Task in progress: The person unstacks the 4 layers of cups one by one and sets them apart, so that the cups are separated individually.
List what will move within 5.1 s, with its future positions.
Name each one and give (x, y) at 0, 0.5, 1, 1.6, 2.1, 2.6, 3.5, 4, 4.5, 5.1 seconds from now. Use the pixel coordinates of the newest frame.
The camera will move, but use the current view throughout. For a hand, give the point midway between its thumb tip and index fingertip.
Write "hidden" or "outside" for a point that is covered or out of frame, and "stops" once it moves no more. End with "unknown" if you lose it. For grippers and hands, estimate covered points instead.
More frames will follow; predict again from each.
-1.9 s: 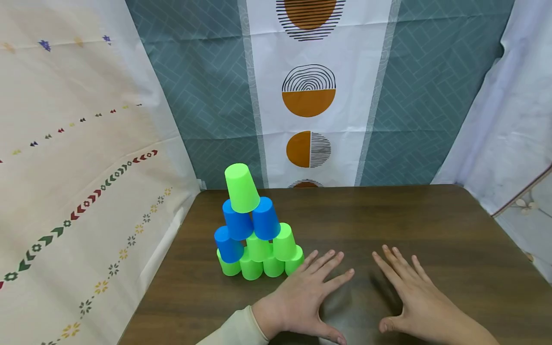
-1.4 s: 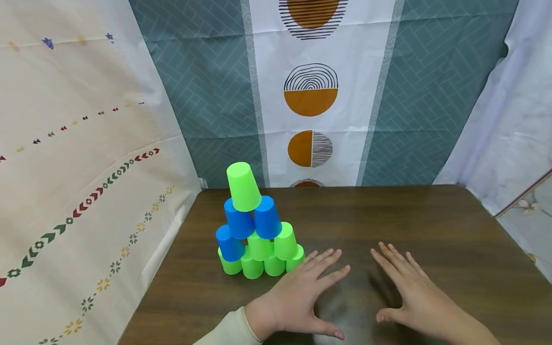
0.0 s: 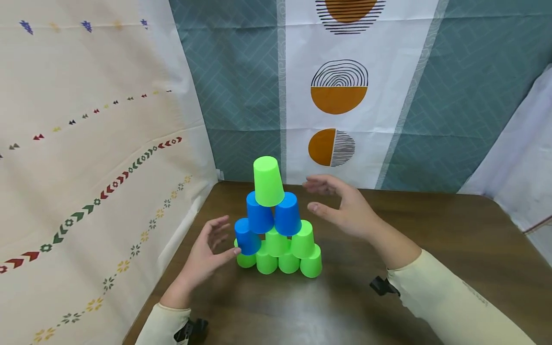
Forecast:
green plastic cup: (268, 181) (268, 181) (268, 181) (303, 167) (387, 195) (398, 207) stops
left hand: (230, 235) (242, 249) stops
right hand: (305, 194) (272, 177) (266, 180) (305, 169) (386, 195) (399, 209) (397, 209) (402, 197) (379, 189) (336, 197)

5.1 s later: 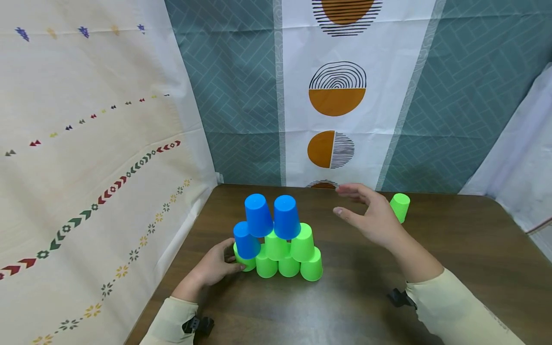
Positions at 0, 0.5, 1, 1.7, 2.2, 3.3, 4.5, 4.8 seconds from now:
blue plastic cup: (287, 217) (287, 217) (287, 218) (286, 218) (310, 201) (419, 197) (424, 218) (422, 219)
right hand: (334, 199) (297, 207) (281, 210) (280, 213) (307, 196) (420, 192) (426, 213) (423, 214)

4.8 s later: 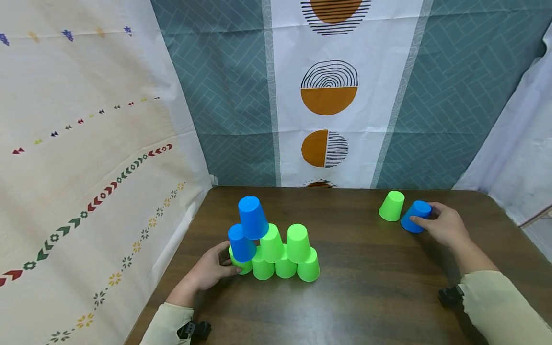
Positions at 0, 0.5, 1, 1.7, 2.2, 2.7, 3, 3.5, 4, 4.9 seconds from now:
right hand: (417, 211) (416, 212) (417, 212) (418, 213) (421, 208) (398, 187) (353, 190) (288, 202) (255, 207) (247, 212)

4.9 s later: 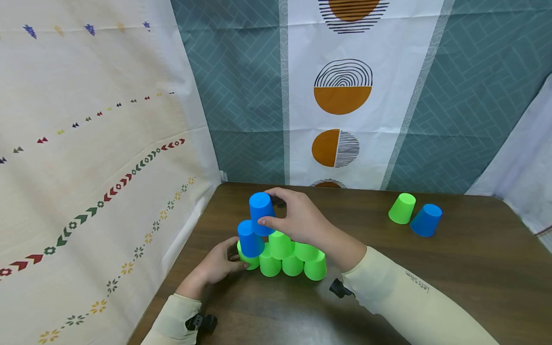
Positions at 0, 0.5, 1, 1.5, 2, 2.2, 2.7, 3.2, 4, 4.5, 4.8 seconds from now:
blue plastic cup: (262, 213) (265, 208) (312, 193) (367, 207) (400, 220) (404, 222) (406, 225) stops
right hand: (258, 209) (263, 203) (312, 188) (370, 200) (403, 215) (406, 218) (407, 221) stops

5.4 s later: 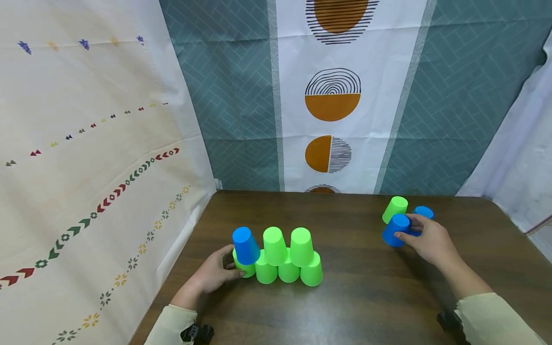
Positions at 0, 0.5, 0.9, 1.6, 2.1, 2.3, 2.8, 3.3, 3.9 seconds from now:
green plastic cup: (302, 247) (302, 247) (302, 247) (302, 247) (301, 246) (302, 246) (306, 240) (344, 229) (405, 226)
right hand: (399, 225) (396, 211) (343, 221) (298, 236) (297, 240) (297, 240) (305, 234) (346, 222) (411, 219)

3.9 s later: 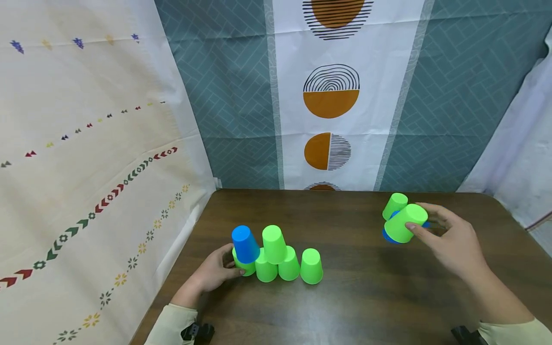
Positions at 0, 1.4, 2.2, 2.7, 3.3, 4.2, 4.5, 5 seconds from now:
green plastic cup: (405, 223) (430, 238) stops
right hand: (410, 216) (432, 230) (430, 230) (430, 230) (435, 222) (313, 225) (285, 228) (267, 235)

